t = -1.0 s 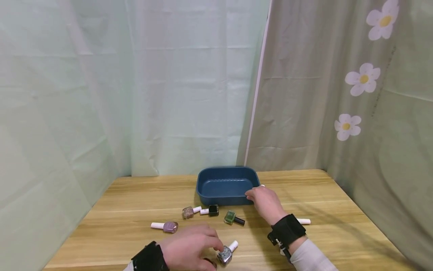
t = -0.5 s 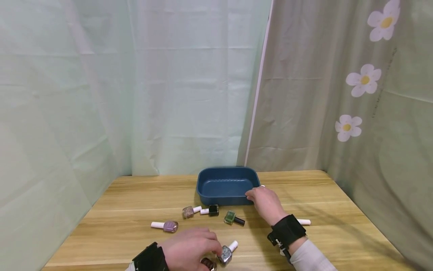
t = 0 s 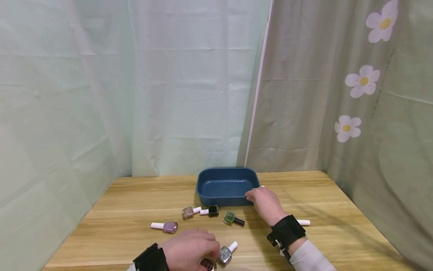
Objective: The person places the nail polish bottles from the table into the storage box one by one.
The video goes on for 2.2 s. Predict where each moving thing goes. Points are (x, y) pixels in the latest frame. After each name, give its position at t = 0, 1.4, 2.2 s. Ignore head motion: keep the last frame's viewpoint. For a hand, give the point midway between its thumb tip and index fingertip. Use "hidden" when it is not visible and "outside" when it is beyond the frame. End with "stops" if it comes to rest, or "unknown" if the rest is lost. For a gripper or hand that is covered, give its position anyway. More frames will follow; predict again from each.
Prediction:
dark red nail polish bottle: (208, 264) (210, 255) (214, 209)
left hand: (206, 268) (206, 261) (211, 211)

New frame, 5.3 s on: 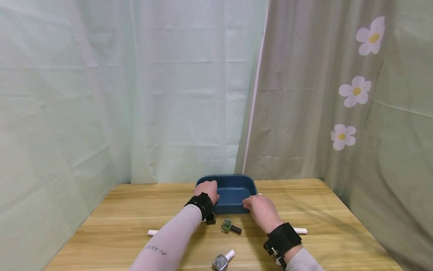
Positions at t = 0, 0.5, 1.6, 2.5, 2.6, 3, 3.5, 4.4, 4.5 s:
left hand: (209, 194) (208, 199) (209, 200) (212, 184) (212, 183) (210, 182) (205, 185) (193, 203) (192, 205)

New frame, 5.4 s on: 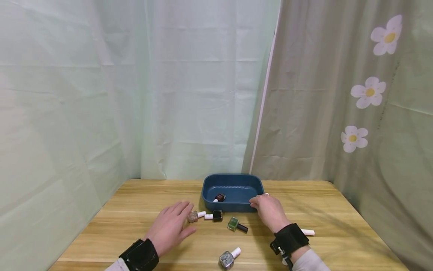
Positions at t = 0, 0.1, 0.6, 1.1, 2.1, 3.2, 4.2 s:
purple nail polish bottle: (168, 224) (168, 224) (168, 224) (168, 224) (179, 232) (178, 232) (186, 227)
left hand: (186, 219) (185, 221) (180, 230) (176, 232) (172, 232) (171, 235) (179, 230)

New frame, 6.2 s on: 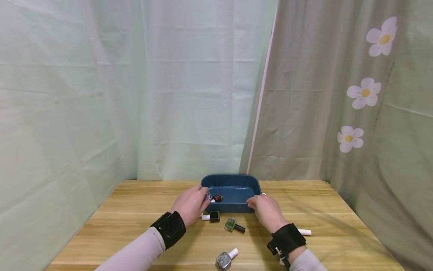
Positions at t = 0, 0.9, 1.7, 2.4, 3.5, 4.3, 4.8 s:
purple nail polish bottle: (208, 196) (215, 185) (218, 182) (218, 182) hidden hidden hidden
left hand: (202, 198) (208, 188) (210, 184) (211, 184) (211, 188) stops

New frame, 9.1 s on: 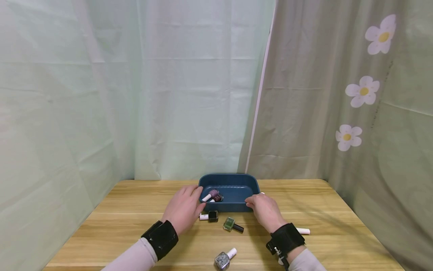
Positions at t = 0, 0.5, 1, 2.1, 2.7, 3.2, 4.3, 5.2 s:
rose gold glitter nail polish bottle: hidden (194, 215) (194, 215) (194, 215) (193, 216) (193, 216) (192, 216) (197, 204)
left hand: (196, 196) (190, 207) (186, 215) (185, 220) (184, 218) (184, 221) (182, 220) (188, 209)

